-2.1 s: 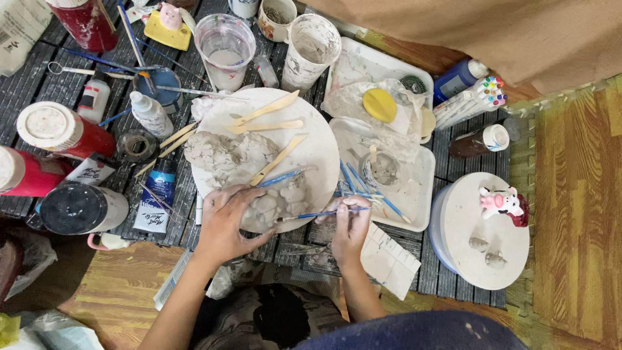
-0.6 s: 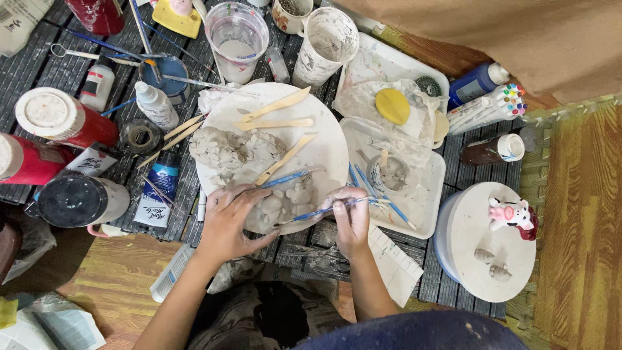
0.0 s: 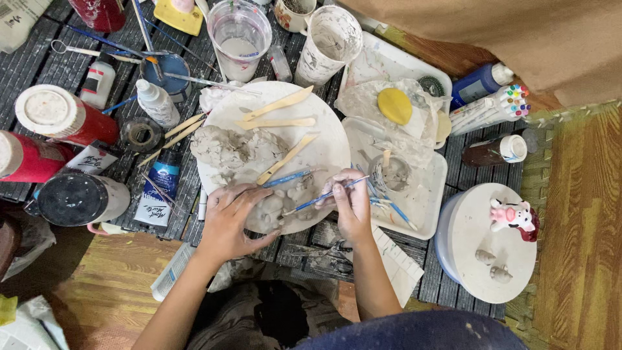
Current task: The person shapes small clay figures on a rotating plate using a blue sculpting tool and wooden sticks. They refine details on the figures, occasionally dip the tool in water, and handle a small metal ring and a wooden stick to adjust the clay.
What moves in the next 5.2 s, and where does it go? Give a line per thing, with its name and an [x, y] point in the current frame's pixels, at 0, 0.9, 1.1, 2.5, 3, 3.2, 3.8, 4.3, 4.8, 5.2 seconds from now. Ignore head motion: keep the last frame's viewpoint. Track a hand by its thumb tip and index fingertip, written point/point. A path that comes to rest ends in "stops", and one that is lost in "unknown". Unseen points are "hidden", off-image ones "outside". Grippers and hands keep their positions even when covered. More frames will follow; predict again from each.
thin blue-handled brush: [326, 195] [330, 199] [330, 205] [314, 241] [326, 238] [308, 243] [331, 234] [333, 234] [338, 236] [324, 236]
right hand: [340, 186]/[340, 179] [345, 187]/[346, 181] [346, 193]/[347, 187] [332, 251]/[340, 256] [346, 240]/[353, 238] [327, 251]/[330, 251] [344, 233]/[349, 228] [344, 235]/[352, 227] [351, 237]/[359, 229] [336, 237]/[339, 232]

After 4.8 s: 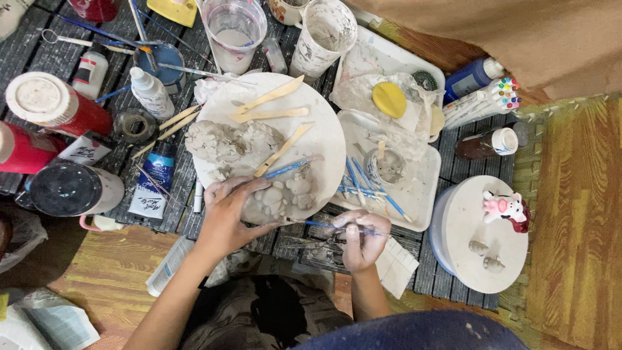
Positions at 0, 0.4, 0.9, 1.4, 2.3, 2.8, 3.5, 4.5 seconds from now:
thin blue-handled brush: [335, 227] [321, 227] [324, 226] [337, 194] [309, 166] [291, 173] [274, 185] [325, 173]
left hand: [274, 228]/[264, 183] [274, 229]/[265, 183] [274, 230]/[266, 182] [270, 227]/[248, 175] stops
right hand: [348, 227]/[356, 219] [333, 228]/[336, 222] [330, 225]/[332, 220] [352, 190]/[361, 181] [308, 160]/[310, 147] [284, 170]/[285, 157] [268, 184]/[267, 173] [334, 162]/[340, 153]

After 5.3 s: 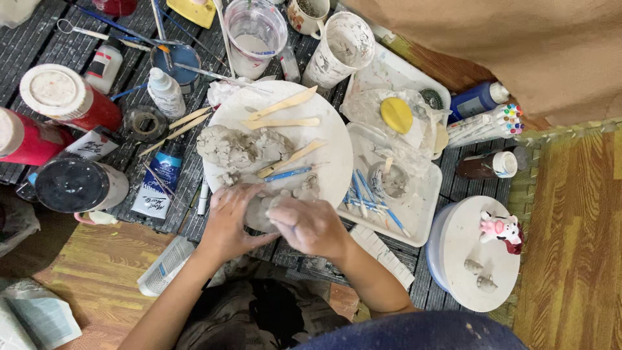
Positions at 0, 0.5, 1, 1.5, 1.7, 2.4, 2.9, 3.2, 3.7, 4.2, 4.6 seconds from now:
thin blue-handled brush: [323, 196] [315, 204] [325, 209] [320, 211] [315, 221] [346, 192] [334, 203] [323, 198] [324, 230] [328, 224] [296, 233]
right hand: [274, 213]/[274, 211] [314, 196]/[311, 193] [322, 202]/[327, 198] [318, 204]/[321, 200] [307, 214]/[311, 210] [359, 183]/[366, 180] [331, 195]/[341, 190] [322, 191]/[330, 187] [329, 228]/[330, 228] [339, 226]/[342, 223] [282, 221]/[279, 217]

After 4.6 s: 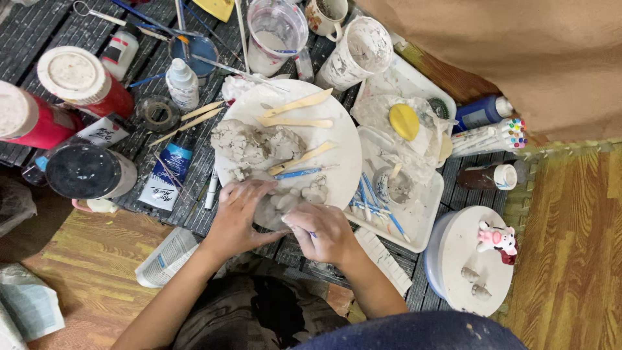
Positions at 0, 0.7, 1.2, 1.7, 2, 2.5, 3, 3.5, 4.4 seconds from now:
thin blue-handled brush: [309, 231] [383, 209] [412, 240] [392, 234] [382, 217] [370, 218] [366, 221] stops
round white rotating plate: [288, 156] [289, 157] [289, 160] [290, 161] [300, 159] stops
right hand: [294, 219]/[294, 215] [403, 203]/[411, 199] [429, 239]/[434, 235] [411, 235]/[415, 230] [400, 225]/[402, 220] [391, 224]/[390, 219] [387, 223]/[386, 217] stops

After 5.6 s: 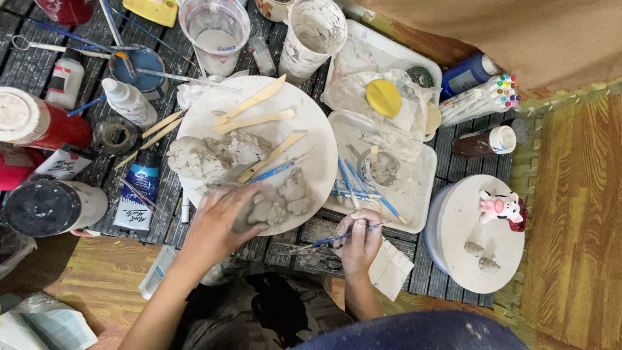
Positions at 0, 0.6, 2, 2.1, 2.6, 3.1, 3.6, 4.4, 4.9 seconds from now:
thin blue-handled brush: [336, 237] [338, 230] [331, 225] [332, 222] [333, 226] [339, 236] [339, 236] [348, 238] [349, 238]
small gray clay figure: [265, 210] [270, 210] [268, 210] [269, 209] [267, 209] [269, 208] [271, 206] [262, 206] [239, 205]
left hand: [262, 229]/[256, 183] [270, 236]/[268, 188] [270, 234]/[266, 188] [271, 234]/[266, 187] [269, 229]/[266, 187] [270, 226]/[268, 188] [280, 222]/[269, 180] [273, 235]/[264, 179] [253, 221]/[221, 176]
right hand: [361, 221]/[357, 217] [353, 225]/[352, 218] [348, 220]/[346, 213] [345, 215]/[343, 210] [342, 222]/[341, 217] [361, 227]/[355, 220] [360, 224]/[355, 220] [382, 223]/[374, 220] [377, 223]/[372, 218]

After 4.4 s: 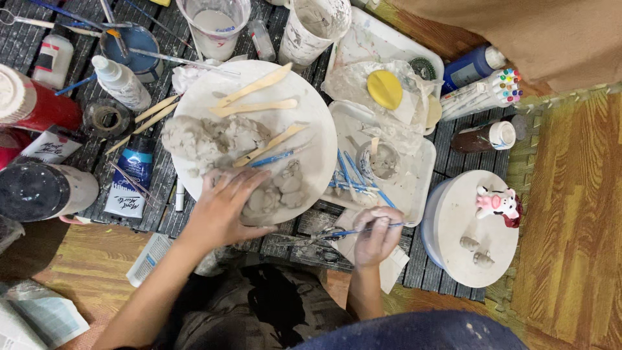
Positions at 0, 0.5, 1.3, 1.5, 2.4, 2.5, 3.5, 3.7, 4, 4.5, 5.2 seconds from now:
thin blue-handled brush: [348, 231] [349, 232] [345, 235] [346, 234] [309, 219] [306, 213] [317, 198] [318, 196] [325, 205] [322, 213] [343, 204]
small gray clay figure: [261, 198] [239, 196] [231, 195] [221, 199] [183, 165] [185, 166] [184, 197] [187, 195] [205, 173] [259, 181] [267, 187]
left hand: [272, 228]/[264, 171] [253, 213]/[220, 166] [243, 217]/[212, 163] [229, 217]/[211, 162] [199, 188]/[154, 126] [199, 192]/[155, 126] [187, 222]/[173, 160] [192, 218]/[149, 154] [194, 203]/[203, 147] [232, 196]/[258, 153] [243, 206]/[264, 166]
right hand: [382, 217]/[375, 214] [377, 217]/[372, 212] [376, 220]/[370, 215] [376, 220]/[370, 215] [321, 185]/[312, 187] [314, 181]/[306, 183] [330, 169]/[318, 169] [330, 167]/[318, 167] [350, 174]/[344, 173] [334, 207]/[348, 200] [348, 197]/[362, 195]

